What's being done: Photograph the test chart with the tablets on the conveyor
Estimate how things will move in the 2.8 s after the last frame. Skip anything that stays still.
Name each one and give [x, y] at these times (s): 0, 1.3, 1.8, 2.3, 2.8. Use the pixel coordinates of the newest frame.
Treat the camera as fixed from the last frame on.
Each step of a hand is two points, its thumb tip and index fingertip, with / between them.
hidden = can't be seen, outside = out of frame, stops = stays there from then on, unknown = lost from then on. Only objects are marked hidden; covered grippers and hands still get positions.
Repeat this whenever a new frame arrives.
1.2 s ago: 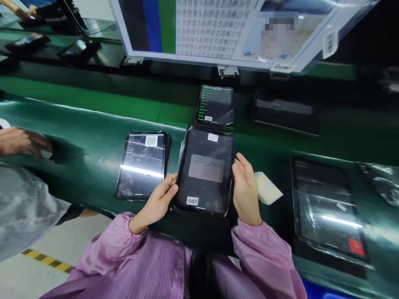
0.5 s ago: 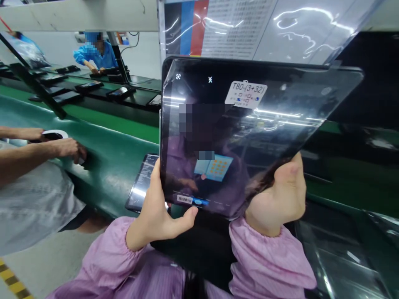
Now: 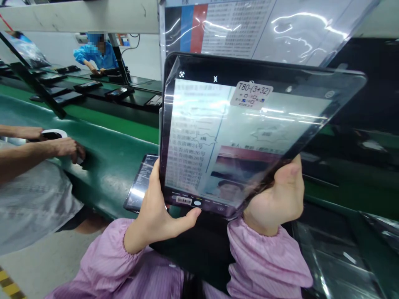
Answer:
black tablet with white label and barcode sticker: [236, 133] [225, 167] [207, 208] stops
left hand: [195, 204]/[160, 155] [204, 222]/[188, 168] [174, 165]/[175, 159] [175, 161]/[174, 150] [179, 168]/[181, 156]

